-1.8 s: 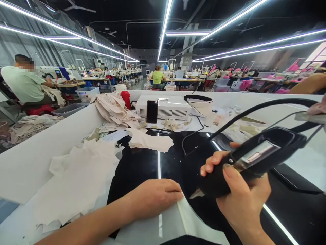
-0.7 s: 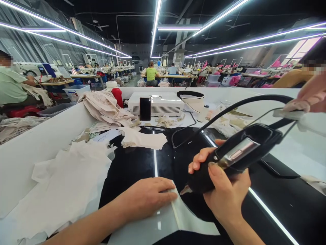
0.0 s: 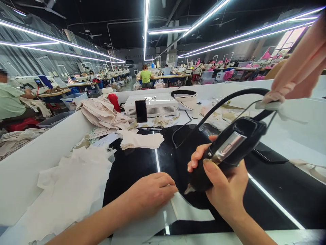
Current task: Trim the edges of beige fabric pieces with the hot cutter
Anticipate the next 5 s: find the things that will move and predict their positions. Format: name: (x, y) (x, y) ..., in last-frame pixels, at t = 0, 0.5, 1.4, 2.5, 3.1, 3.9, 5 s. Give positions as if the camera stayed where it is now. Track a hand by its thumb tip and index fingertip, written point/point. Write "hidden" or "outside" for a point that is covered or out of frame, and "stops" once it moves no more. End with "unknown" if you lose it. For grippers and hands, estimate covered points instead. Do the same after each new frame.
black handheld hot cutter: (225, 154) (223, 156) (274, 173) (250, 169) (241, 165) (250, 159) (217, 131)
beige fabric piece: (166, 214) (166, 208) (170, 206) (163, 196) (160, 195) (176, 204) (179, 206)
left hand: (174, 194)/(179, 195) (170, 202)/(178, 203) (180, 209)/(186, 205) (177, 211)/(189, 214) (174, 212)/(190, 212) (176, 198)/(178, 195) unknown
right hand: (200, 155)/(210, 140) (190, 156)/(202, 152) (221, 170)/(228, 163) (203, 167)/(217, 164) (198, 164)/(211, 160) (201, 168)/(214, 158) (177, 197)/(175, 201)

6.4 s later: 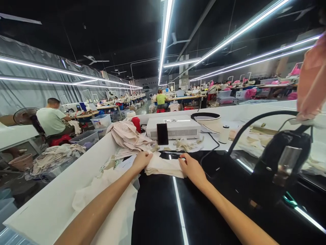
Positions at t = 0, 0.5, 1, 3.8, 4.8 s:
beige fabric piece: hidden hidden hidden outside (172, 222)
right hand: (177, 159)/(180, 157) (169, 168)/(172, 165) (174, 168)/(177, 163) unknown

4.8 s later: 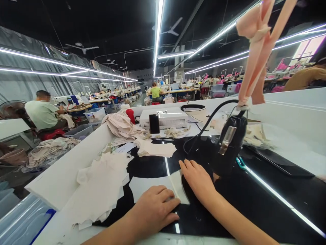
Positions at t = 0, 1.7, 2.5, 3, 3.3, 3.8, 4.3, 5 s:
black handheld hot cutter: (230, 143) (230, 143) (230, 143) (230, 143) (230, 143) (230, 143) (235, 158) (229, 165)
beige fabric piece: (159, 189) (156, 193) (160, 194) (159, 194) (159, 194) (159, 193) (166, 194) (165, 194)
left hand: (180, 220)/(180, 203) (172, 220)/(177, 212) (180, 217)/(181, 211) (190, 219)/(185, 225) (187, 214)/(186, 225) (185, 214)/(188, 223) (194, 218)/(196, 223) (197, 217)/(199, 225)
right hand: (188, 169)/(179, 165) outside/(273, 237) unknown

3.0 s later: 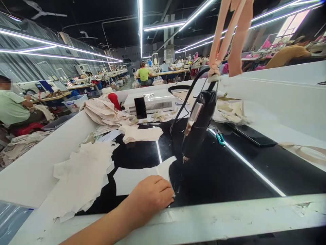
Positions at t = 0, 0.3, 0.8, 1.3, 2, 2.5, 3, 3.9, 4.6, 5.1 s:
black handheld hot cutter: (199, 122) (199, 122) (199, 122) (215, 136) (209, 145) (207, 144) (208, 145) (209, 143) (214, 143) (210, 145)
beige fabric piece: (145, 177) (145, 177) (146, 176) (152, 175) (151, 176) (150, 175) (151, 176) (150, 177) (149, 175) (148, 175)
left hand: (174, 194)/(169, 199) (171, 190)/(170, 198) (169, 190)/(171, 197) (177, 192)/(179, 196) (180, 191)/(181, 197) (177, 184)/(179, 189) (172, 193)/(182, 193) (172, 191)/(178, 191) stops

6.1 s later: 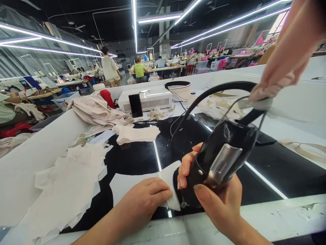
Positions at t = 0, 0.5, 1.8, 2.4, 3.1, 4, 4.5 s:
black handheld hot cutter: (219, 163) (237, 136) (225, 136) (229, 140) (235, 144) (227, 138) (233, 141)
beige fabric piece: (145, 180) (148, 195) (143, 192) (143, 194) (146, 196) stops
left hand: (165, 196)/(177, 198) (180, 192)/(185, 190) (184, 189)/(186, 185) (182, 190)/(187, 185) (173, 192)/(178, 190) stops
right hand: (195, 177)/(197, 156) (211, 142)/(214, 136) (197, 142)/(208, 139) (199, 148)/(209, 139) (207, 152)/(212, 137) (199, 142)/(206, 132) (206, 146)/(211, 133)

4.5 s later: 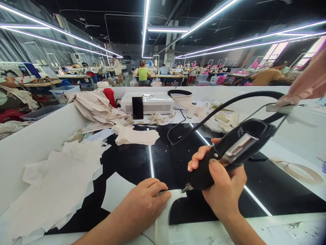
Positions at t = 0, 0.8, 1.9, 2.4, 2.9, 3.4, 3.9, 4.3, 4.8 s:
black handheld hot cutter: (230, 154) (233, 159) (229, 166) (228, 168) (224, 159) (217, 158) (207, 158) (212, 163) (205, 155)
beige fabric piece: (140, 199) (140, 199) (138, 186) (138, 184) (138, 187) (140, 189) (139, 188) (140, 189) (142, 189)
left hand: (166, 198)/(172, 196) (166, 199)/(172, 197) (148, 196)/(160, 200) (168, 211)/(170, 195) (174, 231)/(170, 200) (177, 238)/(173, 204) (171, 233)/(173, 207) (165, 235)/(167, 210) (167, 240)/(168, 211)
right hand: (205, 155)/(210, 144) (206, 160)/(212, 147) (193, 169)/(204, 168) (189, 173)/(205, 168) (196, 165)/(204, 150) (190, 161)/(199, 152) (180, 161)/(191, 155) (179, 169)/(191, 164) (181, 161)/(189, 148)

